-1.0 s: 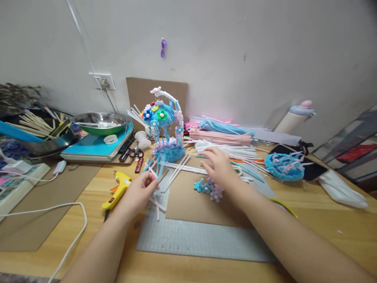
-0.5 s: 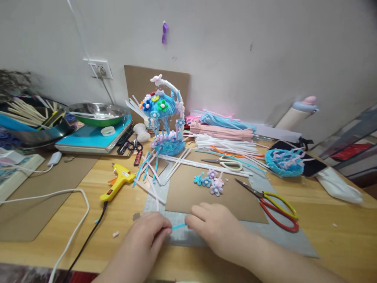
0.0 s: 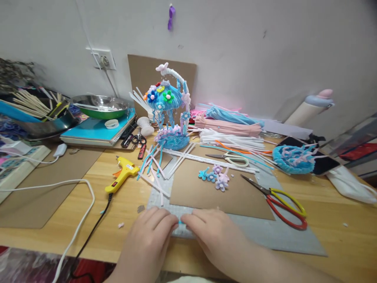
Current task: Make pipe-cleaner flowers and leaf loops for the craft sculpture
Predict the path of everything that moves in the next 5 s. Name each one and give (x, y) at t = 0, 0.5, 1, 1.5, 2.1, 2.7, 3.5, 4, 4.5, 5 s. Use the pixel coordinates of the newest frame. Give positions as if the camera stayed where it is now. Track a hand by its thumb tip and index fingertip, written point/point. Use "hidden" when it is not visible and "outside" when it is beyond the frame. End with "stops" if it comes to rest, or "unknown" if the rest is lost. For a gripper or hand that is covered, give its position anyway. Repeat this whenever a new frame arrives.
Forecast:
light blue pipe cleaner: (180, 222) (175, 215) (156, 226) (157, 228) (157, 228) (158, 228) (157, 230) (153, 232) (179, 216) (230, 195)
left hand: (171, 224)/(177, 226) (159, 198)/(169, 188) (133, 253)/(143, 240) (140, 252)/(148, 229) (140, 252)/(148, 229) (139, 253)/(148, 229) (142, 249)/(148, 228) (140, 250)/(143, 229) (163, 217)/(174, 214) (228, 182)/(222, 187)
right hand: (195, 227)/(185, 226) (187, 218)/(184, 223) (170, 226)/(164, 232) (169, 229)/(164, 235) (170, 231)/(163, 234) (171, 231)/(167, 239) (175, 243)/(167, 238) (171, 240)/(172, 242) (184, 217)/(187, 218) (225, 178)/(223, 179)

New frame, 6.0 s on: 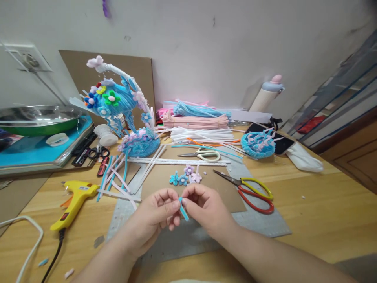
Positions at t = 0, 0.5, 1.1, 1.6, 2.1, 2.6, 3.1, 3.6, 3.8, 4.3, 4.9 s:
light blue pipe cleaner: (183, 209) (165, 228) (118, 259) (113, 265) (116, 265) (120, 264) stops
left hand: (185, 202)/(179, 205) (156, 231)/(159, 233) (84, 282)/(92, 270) outside/(107, 276) outside/(107, 273) outside/(107, 271) outside/(108, 269) stops
right hand: (181, 201)/(183, 203) (167, 233)/(160, 233) (130, 260)/(128, 269) (128, 263)/(129, 276) (128, 264)/(128, 277) (133, 260)/(130, 267) (136, 263)/(129, 274) (137, 261)/(130, 268) (138, 263)/(128, 274) (137, 265)/(126, 275) (139, 270)/(132, 276)

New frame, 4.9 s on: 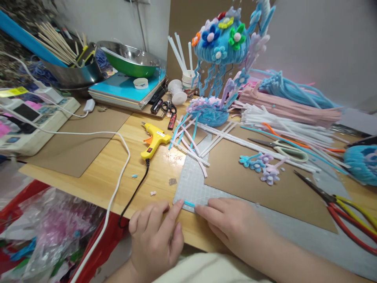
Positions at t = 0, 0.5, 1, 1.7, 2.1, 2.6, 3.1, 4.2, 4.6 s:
light blue pipe cleaner: (190, 204) (190, 205) (189, 205) (191, 204) (194, 202) (246, 195) (366, 161) (322, 183) (316, 174)
left hand: (176, 220)/(182, 201) (176, 221)/(182, 202) (174, 218)/(181, 200) (187, 204)/(191, 206) (191, 203)/(194, 209) (251, 204)/(244, 204) (343, 172)/(361, 163) (302, 180)/(327, 178) (302, 173)/(322, 170)
right hand: (208, 216)/(199, 217) (210, 217)/(197, 216) (209, 217)/(198, 216) (209, 221)/(202, 222) (206, 215)/(202, 218) (249, 215)/(244, 218) outside/(351, 172) (349, 193)/(324, 185) (323, 184)/(317, 174)

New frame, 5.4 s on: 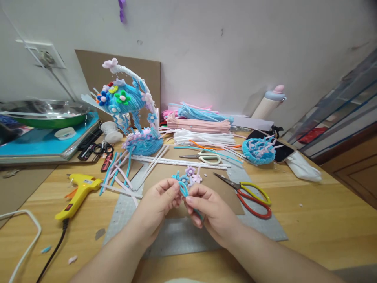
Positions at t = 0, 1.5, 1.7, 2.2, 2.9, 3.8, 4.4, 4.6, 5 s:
left hand: (184, 184)/(183, 192) (178, 186)/(174, 193) (178, 187)/(173, 193) (182, 185)/(182, 182) (181, 187)/(184, 186) (179, 180)/(181, 181) (180, 188)/(174, 193) (180, 187)/(174, 194) (186, 190)/(185, 188)
right hand: (185, 198)/(190, 203) (184, 202)/(181, 204) (182, 200)/(183, 205) (186, 194)/(193, 200) (187, 200)/(191, 205) (189, 193)/(193, 200) (187, 197)/(189, 204) (185, 197)/(188, 204) (185, 196)/(190, 202)

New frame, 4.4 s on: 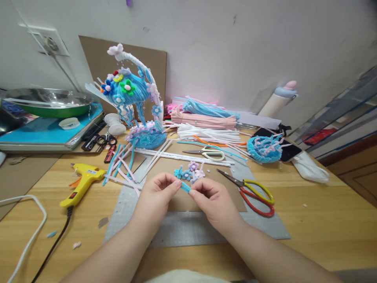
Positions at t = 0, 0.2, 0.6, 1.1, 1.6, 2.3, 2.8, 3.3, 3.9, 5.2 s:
light blue pipe cleaner: (186, 187) (184, 188) (183, 186) (185, 172) (183, 189) (189, 182) (190, 184) (190, 186) (185, 188) (180, 192)
left hand: (183, 182)/(177, 187) (184, 180)/(177, 188) (190, 184)/(188, 182) (201, 181)/(192, 176) (196, 195)/(190, 191) (182, 177)/(180, 178) (182, 182)/(184, 180) (182, 181)/(182, 185) (191, 191)/(191, 192) (185, 192)/(183, 195)
right hand: (190, 191)/(192, 199) (188, 191)/(191, 198) (188, 190)/(193, 196) (192, 178)/(198, 184) (188, 191)/(195, 194) (196, 186)/(202, 191) (197, 187)/(203, 192) (196, 188)/(200, 193) (193, 191)/(196, 197) (195, 195)/(193, 201)

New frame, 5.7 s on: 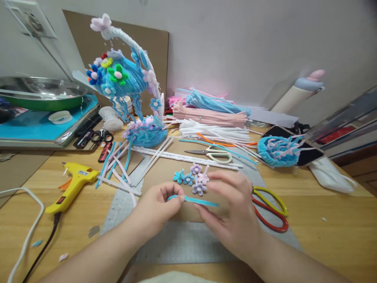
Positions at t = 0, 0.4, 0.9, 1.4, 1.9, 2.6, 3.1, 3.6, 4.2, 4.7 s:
light blue pipe cleaner: (187, 200) (190, 208) (188, 211) (189, 211) (190, 209) (180, 208) (181, 210) (202, 225) (193, 218) (196, 216)
left hand: (189, 198)/(183, 202) (193, 207)/(187, 209) (189, 213)/(187, 214) (190, 213)/(188, 212) (186, 216)/(190, 219) (190, 209)/(187, 213) (190, 212)/(188, 214) (192, 221)/(195, 229) (189, 218)/(189, 221) (189, 222)/(192, 229)
right hand: (202, 200)/(202, 183) (197, 208)/(190, 210) (198, 214)/(192, 217) (199, 214)/(192, 213) (196, 214)/(198, 218) (201, 215)/(194, 214) (200, 215)/(194, 218) (199, 221)/(205, 223) (201, 223)/(199, 230) (200, 221)/(204, 225)

